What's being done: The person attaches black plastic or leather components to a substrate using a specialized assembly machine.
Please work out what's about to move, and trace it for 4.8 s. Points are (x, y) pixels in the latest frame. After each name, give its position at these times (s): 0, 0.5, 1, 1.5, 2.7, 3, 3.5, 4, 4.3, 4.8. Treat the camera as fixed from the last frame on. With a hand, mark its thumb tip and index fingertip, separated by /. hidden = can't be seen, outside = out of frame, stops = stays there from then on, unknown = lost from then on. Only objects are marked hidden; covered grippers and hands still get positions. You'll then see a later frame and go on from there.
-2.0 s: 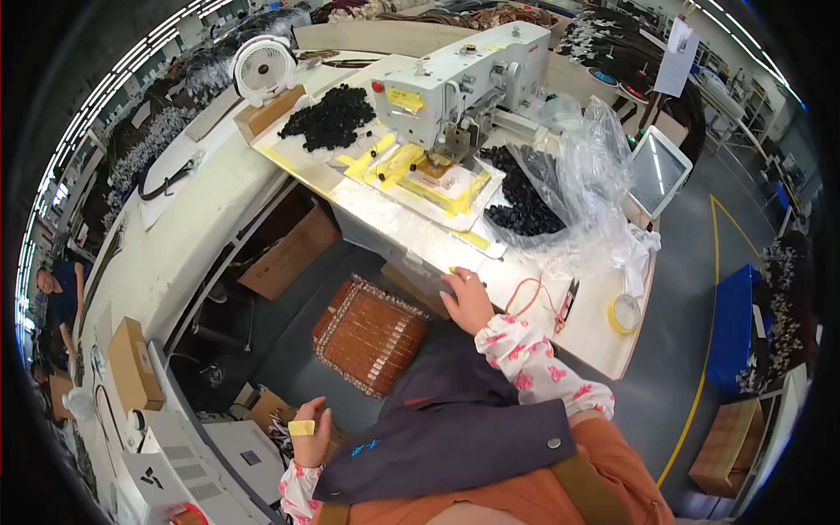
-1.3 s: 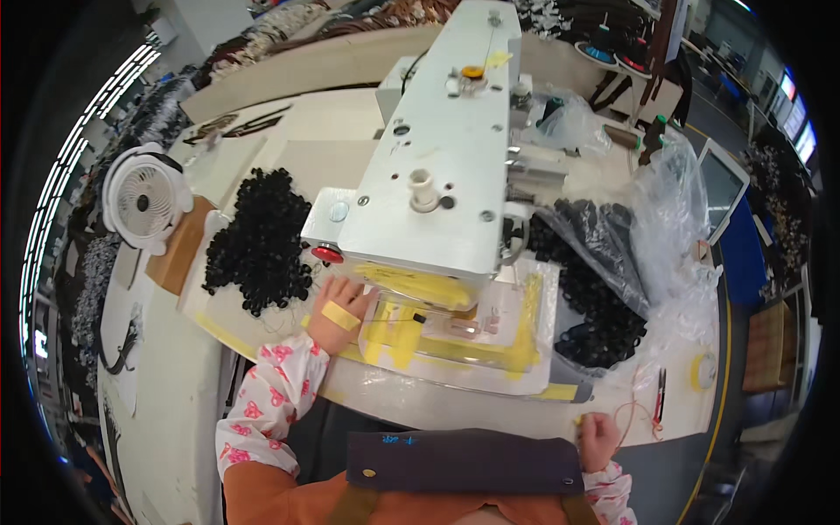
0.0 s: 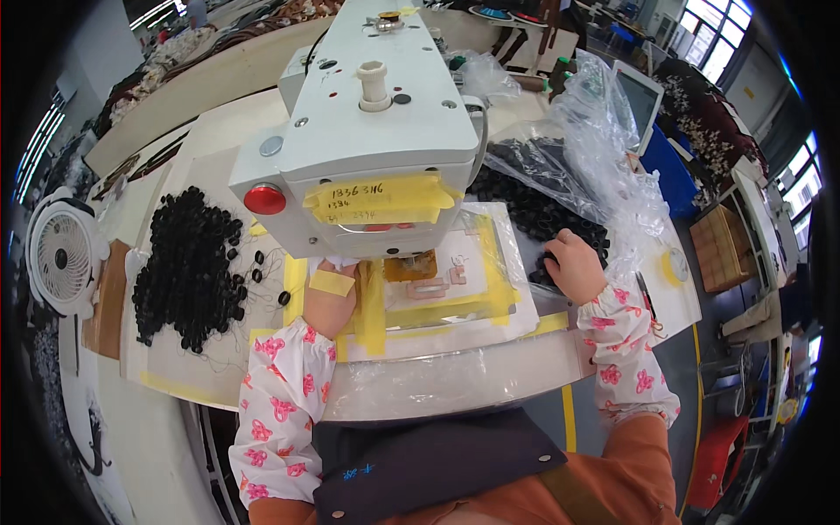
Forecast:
small black loop: hidden hidden (541, 250) (430, 275) (393, 281) (412, 274) (407, 267) hidden hidden hidden
left hand: (357, 277)/(358, 261) (388, 265)/(377, 254) (393, 268)/(387, 265) (404, 282)/(405, 274) (417, 288)/(407, 287) (402, 280)/(401, 268) (404, 269)/(401, 259) (397, 276)/(397, 268) (396, 274)/(401, 266) (397, 283)/(400, 270)
right hand: (550, 261)/(550, 252) (555, 258)/(549, 251) (547, 250)/(542, 242) (431, 284)/(420, 272) (419, 293)/(422, 286) (420, 282)/(421, 269) (422, 270)/(418, 260) (432, 277)/(422, 264) (434, 292)/(425, 268) (430, 306)/(419, 281)

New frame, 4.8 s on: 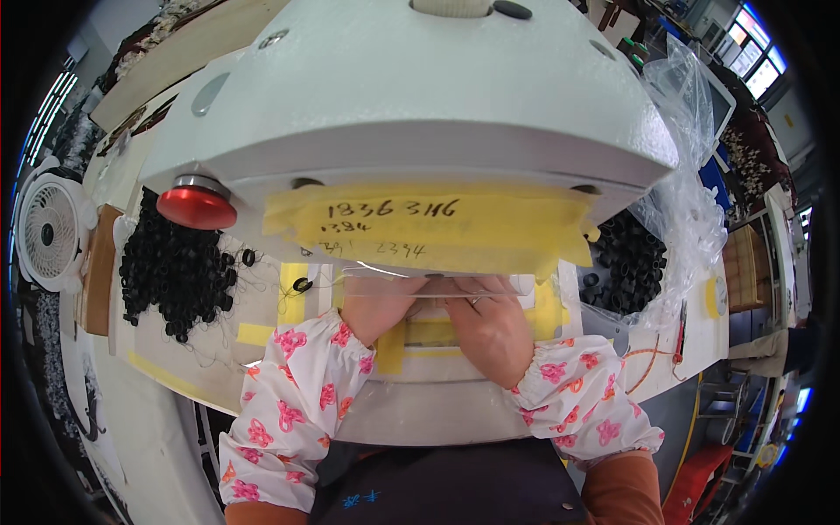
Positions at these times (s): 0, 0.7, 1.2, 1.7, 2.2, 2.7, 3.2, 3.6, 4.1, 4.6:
left hand: (421, 276)/(426, 260) (410, 267)/(398, 246) (412, 271)/(408, 251) (401, 276)/(394, 255) (412, 261)/(418, 241) (435, 289)/(434, 274) (429, 290)/(437, 276) (420, 284)/(428, 272) (414, 280)/(411, 267) (407, 274)/(407, 263)
right hand: (459, 313)/(450, 282) (459, 322)/(452, 290) (465, 320)/(461, 292) (457, 320)/(452, 289) (459, 298)/(458, 281) (445, 319)/(449, 306) (443, 283)/(445, 279) (467, 311)/(459, 290) (459, 324)/(454, 293) (447, 328)/(454, 308)

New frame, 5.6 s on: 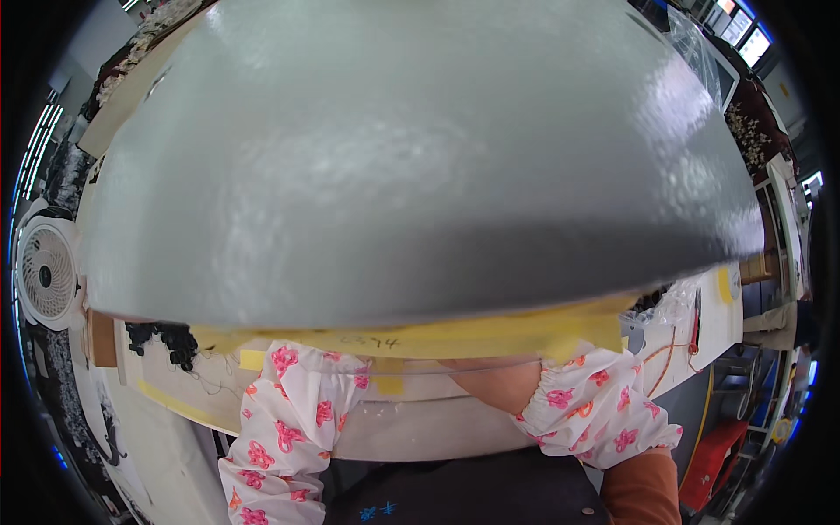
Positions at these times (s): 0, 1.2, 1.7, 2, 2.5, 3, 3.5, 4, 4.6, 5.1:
small black loop: hidden (572, 245) (514, 282) (474, 305) (440, 302) (437, 278) hidden hidden hidden hidden
left hand: (424, 271)/(423, 258) (413, 284)/(409, 262) (411, 288)/(420, 273) (454, 319)/(458, 281) (457, 313)/(445, 300) (434, 294)/(439, 278) (421, 291)/(429, 276) (414, 287)/(405, 269) (419, 282)/(412, 261) (415, 285)/(399, 256)
right hand: (436, 354)/(449, 318) (582, 247)/(580, 244) (486, 285)/(478, 272) (478, 303)/(469, 279) (468, 313)/(466, 299) (458, 290)/(463, 277) (469, 314)/(460, 295) (471, 328)/(464, 306) stops

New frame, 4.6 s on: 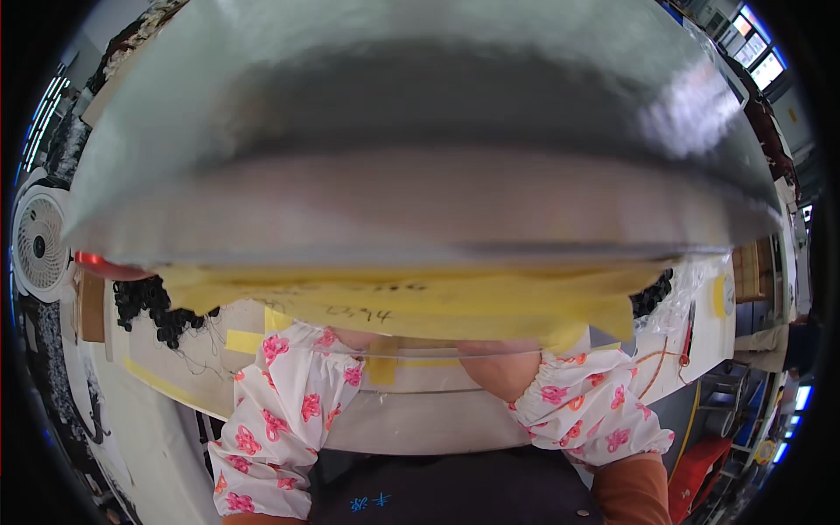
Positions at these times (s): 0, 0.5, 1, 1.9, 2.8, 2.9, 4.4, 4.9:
left hand: (411, 272)/(405, 251) (407, 276)/(393, 246) (414, 259)/(414, 245) (445, 296)/(454, 283) (419, 274)/(426, 256) (411, 278)/(420, 261) (403, 264)/(404, 251) (418, 265)/(427, 252)
right hand: (461, 327)/(458, 306) (459, 329)/(455, 305) (456, 318)/(452, 289) (452, 367)/(459, 351) (469, 316)/(459, 296) (465, 321)/(454, 293) (433, 337)/(446, 308) (441, 327)/(449, 289)

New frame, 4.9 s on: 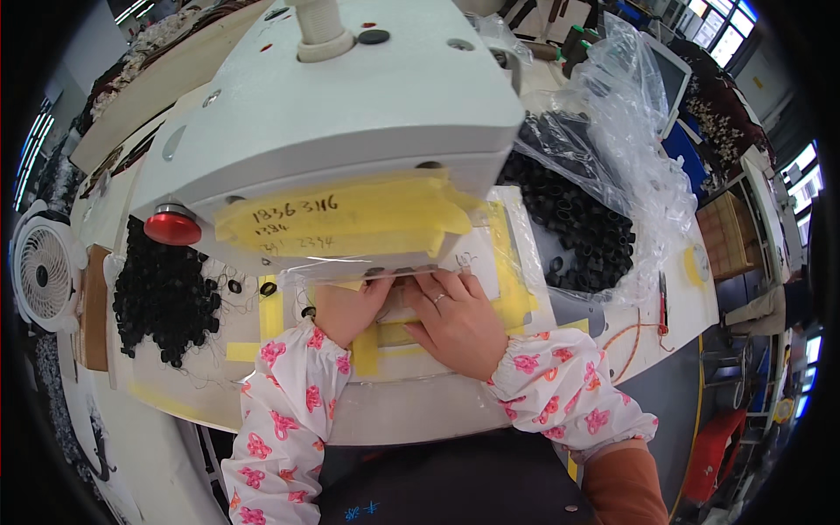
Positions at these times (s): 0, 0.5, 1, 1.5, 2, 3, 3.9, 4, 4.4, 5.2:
small black loop: (308, 312) (276, 307) stops
small black loop: hidden (335, 288) (301, 319) stops
small black loop: hidden hidden (552, 255) (535, 245) (399, 294) (402, 280) hidden hidden hidden hidden
left hand: (389, 273)/(396, 261) (308, 291)/(306, 296) (386, 271)/(377, 251) (388, 275)/(387, 261) (413, 309)/(410, 284) (403, 277)/(395, 259) (385, 275)/(380, 260) (384, 273)/(379, 258) (386, 275)/(380, 258) (370, 277)/(364, 266)
right hand: (416, 325)/(418, 290) (561, 262)/(548, 257) (563, 262)/(561, 255) (540, 256)/(534, 239) (425, 309)/(414, 288) (424, 274)/(421, 261) (434, 318)/(424, 292) (433, 320)/(422, 295) (433, 319)/(431, 306) (429, 315)/(428, 304)

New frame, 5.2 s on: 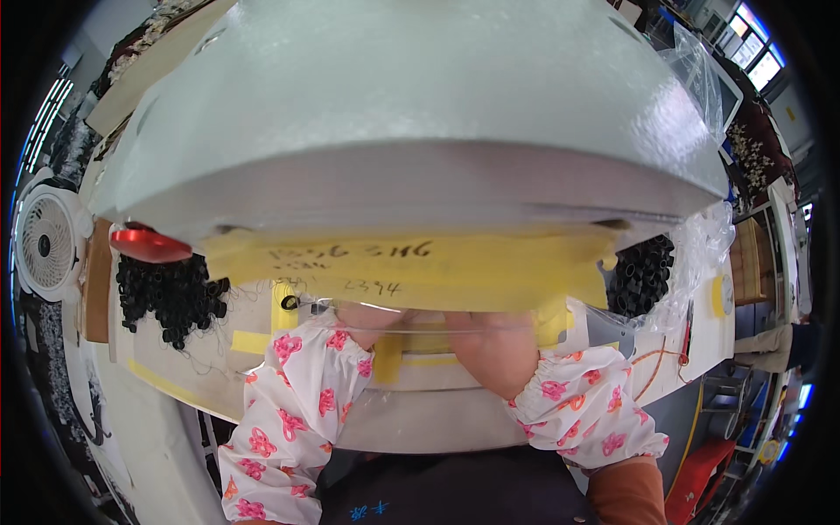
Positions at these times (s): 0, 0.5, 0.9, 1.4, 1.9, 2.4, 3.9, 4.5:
small black loop: hidden (447, 271) (466, 323) hidden hidden hidden hidden (442, 259)
left hand: (395, 267)/(389, 254) (434, 309)/(435, 299) (440, 298)/(442, 289) (430, 296)/(436, 277) (415, 286)/(421, 266) (421, 270)/(416, 258) (413, 268)/(410, 253) (418, 304)/(435, 282)
right hand: (458, 319)/(458, 307) (457, 283)/(465, 271) (455, 331)/(461, 321) (443, 286)/(448, 281) (461, 314)/(453, 293) (465, 323)/(462, 305) (434, 340)/(446, 296) (485, 320)/(489, 292)

